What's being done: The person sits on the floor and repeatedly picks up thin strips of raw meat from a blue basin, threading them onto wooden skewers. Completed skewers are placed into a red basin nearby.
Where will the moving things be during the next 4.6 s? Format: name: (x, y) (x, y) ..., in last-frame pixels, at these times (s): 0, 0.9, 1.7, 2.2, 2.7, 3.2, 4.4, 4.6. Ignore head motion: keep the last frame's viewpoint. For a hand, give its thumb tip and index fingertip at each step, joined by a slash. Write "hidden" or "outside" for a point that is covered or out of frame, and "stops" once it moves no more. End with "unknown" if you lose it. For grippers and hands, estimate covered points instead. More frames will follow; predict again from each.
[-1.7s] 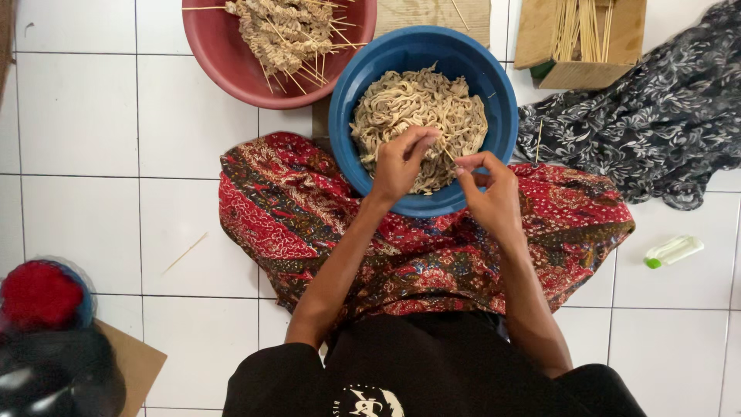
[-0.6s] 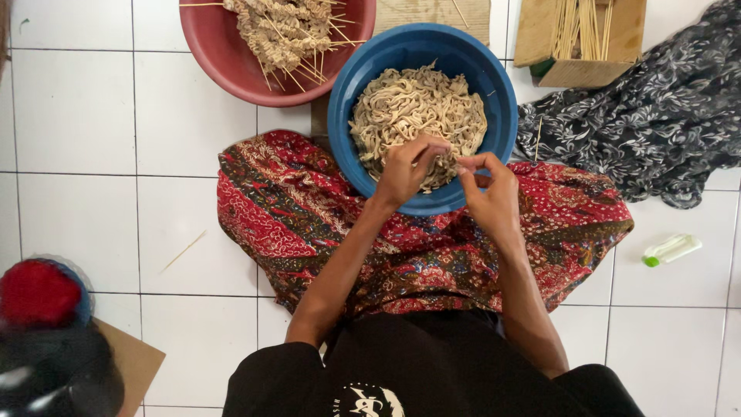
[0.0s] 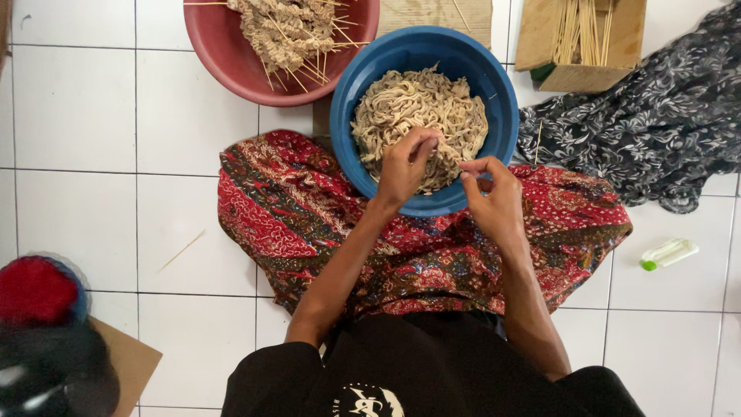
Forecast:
left hand: (433, 140)/(437, 135) (440, 141)/(441, 135) (439, 143)/(438, 134) (437, 146)/(440, 132) (439, 156)/(439, 146) (440, 165)/(447, 150) (430, 142)/(436, 128) (431, 141)/(436, 128)
right hand: (466, 173)/(464, 167) (468, 175)/(467, 168) (461, 166)/(460, 159) (468, 171)/(469, 162) (475, 167)/(477, 158) (482, 163)/(482, 153) (462, 179)/(462, 170) (459, 178)/(460, 169)

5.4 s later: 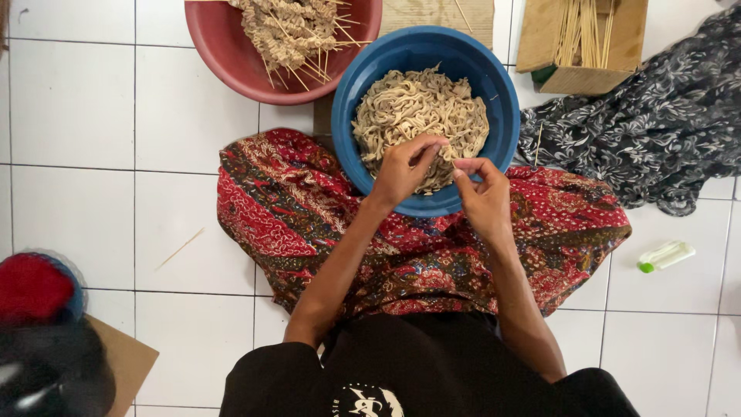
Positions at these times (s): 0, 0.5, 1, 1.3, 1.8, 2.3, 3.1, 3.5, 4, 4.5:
left hand: (437, 150)/(445, 141) (430, 143)/(435, 132) (435, 148)/(432, 131) (433, 143)/(437, 135) (431, 145)/(433, 136) (435, 151)/(435, 135) (430, 148)/(435, 134) (436, 153)/(443, 142) (429, 145)/(434, 136) (440, 157)/(441, 140)
right hand: (457, 172)/(456, 164) (462, 180)/(462, 172) (463, 171)/(463, 163) (464, 182)/(464, 175) (462, 181)/(462, 174) (460, 175)/(460, 170) (462, 183)/(461, 177) (453, 175)/(453, 172) (461, 185)/(462, 179) (463, 177)/(466, 173)

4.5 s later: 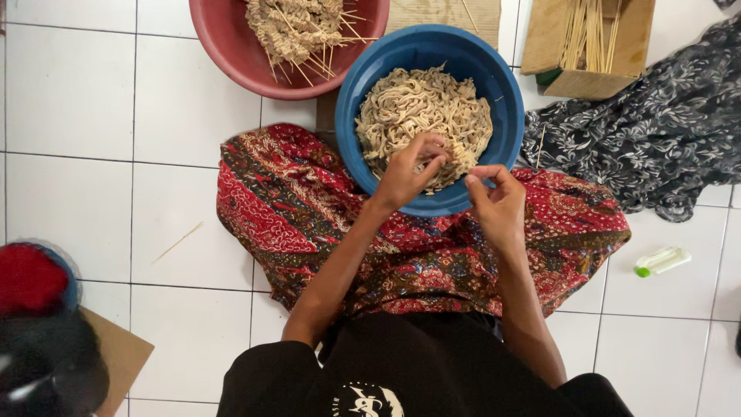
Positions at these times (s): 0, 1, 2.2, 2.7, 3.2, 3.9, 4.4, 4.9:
wooden skewer: (460, 161) (451, 166) (448, 173) (458, 177) (472, 177) (502, 151) (500, 140) (491, 152)
thin strip of raw meat: (457, 158) (449, 164) (447, 172) (458, 177) (472, 177) hidden hidden hidden
thin strip of raw meat: hidden hidden hidden hidden hidden (446, 138) (461, 150) (466, 146)
left hand: (446, 157)/(448, 139) (435, 148)/(441, 138) (432, 163)/(441, 153) (429, 139)/(438, 129) (407, 93)/(409, 86) (439, 128)/(447, 115) (444, 160)/(449, 148) (461, 169)/(465, 136)
right hand: (469, 178)/(471, 173) (466, 187)/(465, 182) (457, 191)/(460, 188) (466, 192)/(467, 194) (480, 194)/(480, 197) (470, 163)/(477, 156) (481, 144)/(481, 162) (472, 148)/(479, 167)

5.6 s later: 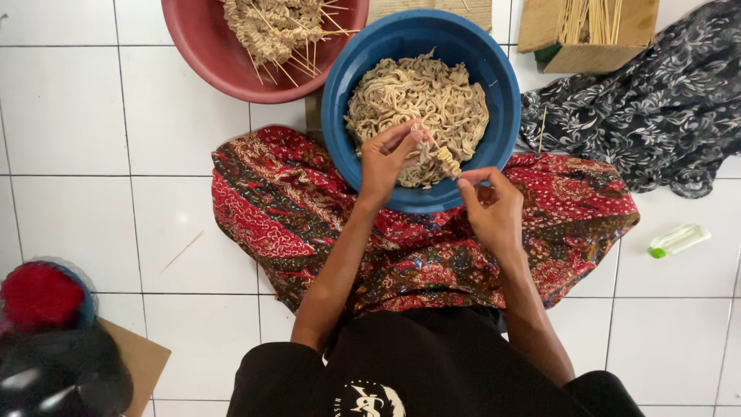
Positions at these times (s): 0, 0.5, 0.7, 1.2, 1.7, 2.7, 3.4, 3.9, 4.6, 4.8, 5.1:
left hand: (416, 135)/(419, 120) (415, 134)/(416, 122) (414, 135)/(415, 122) (423, 149)/(426, 136) (419, 144)/(426, 134) (419, 139)/(421, 133) (421, 137)/(427, 130) (415, 135)/(422, 125) (422, 143)/(427, 130) (423, 143)/(429, 136) (415, 139)/(423, 131)

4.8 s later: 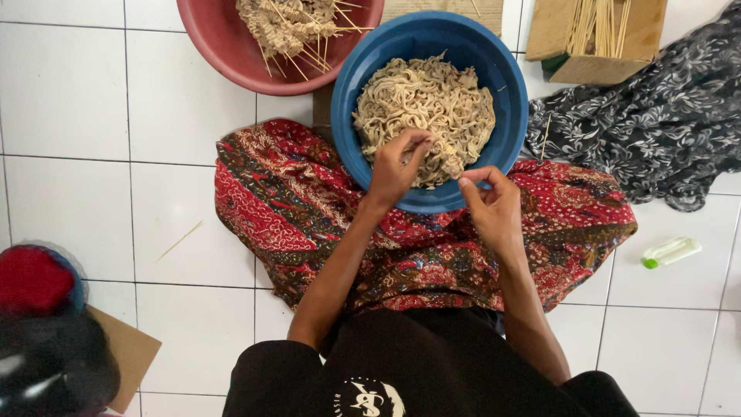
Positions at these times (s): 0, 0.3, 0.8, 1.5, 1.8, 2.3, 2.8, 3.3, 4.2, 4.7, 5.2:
wooden skewer: (447, 160) (445, 162) (441, 154) (453, 146) (466, 141) (443, 150) (439, 149) (435, 149) hidden hidden hidden
wooden skewer: (545, 139) (545, 139) (545, 139) (545, 139) (545, 139) (545, 139) (545, 139) (545, 139) (545, 139) (565, 129) (628, 121)
left hand: (430, 142)/(435, 136) (422, 138)/(431, 130) (424, 144)/(419, 122) (419, 144)/(431, 140) (427, 107)/(426, 81) (431, 132)/(437, 121) (443, 139)/(442, 116) (448, 148)/(443, 120) (422, 116)/(419, 110) (446, 106)/(446, 101) (454, 102)/(459, 91)
right hand: (463, 182)/(462, 180) (461, 185)/(462, 183) (455, 172)/(455, 170) (478, 135)/(471, 144) (460, 149)/(469, 125) (455, 176)/(455, 166) (455, 173)/(451, 173) (448, 172)/(445, 177) (579, 82)/(582, 82) (552, 120)/(562, 117) (609, 114)/(608, 107)

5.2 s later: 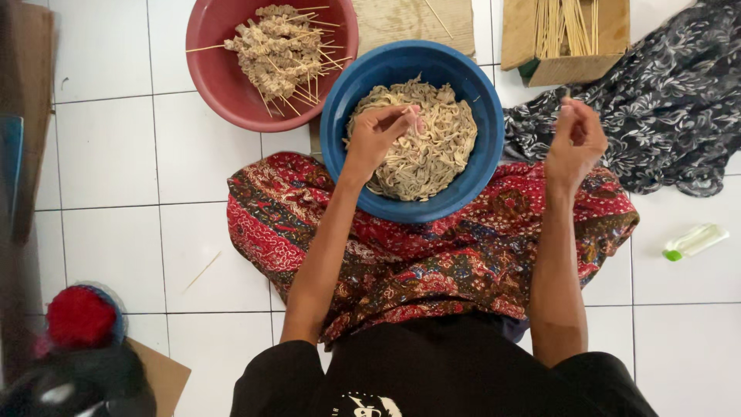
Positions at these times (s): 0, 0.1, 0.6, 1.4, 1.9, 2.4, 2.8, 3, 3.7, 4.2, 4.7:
wooden skewer: (567, 110) (513, 125) (415, 164) (431, 164) (441, 150) (431, 160) (434, 168) (436, 170) (431, 153) (424, 156) (427, 173)
thin strip of raw meat: (416, 124) (412, 131) (410, 157) (417, 169) (426, 163) (414, 167) (419, 168) (423, 174) (415, 161) (426, 159) (423, 164)
left hand: (412, 117)/(417, 108) (405, 126)/(408, 111) (406, 151)/(410, 139) (417, 179)/(418, 171) (415, 183)/(416, 175) (417, 173)/(413, 163) (416, 174)/(416, 167) (412, 190)/(415, 180) (406, 168)/(396, 160) (421, 168)/(421, 153) (415, 162)/(418, 152)
right hand: (563, 108)/(561, 101) (518, 129)/(514, 113) (428, 173)/(426, 161) (420, 162)/(416, 152) (433, 145)/(434, 148) (420, 154)/(423, 153) (421, 153)/(424, 156) (426, 149)/(427, 153) (428, 149)/(422, 149) (436, 168)/(432, 151) (442, 186)/(441, 183)

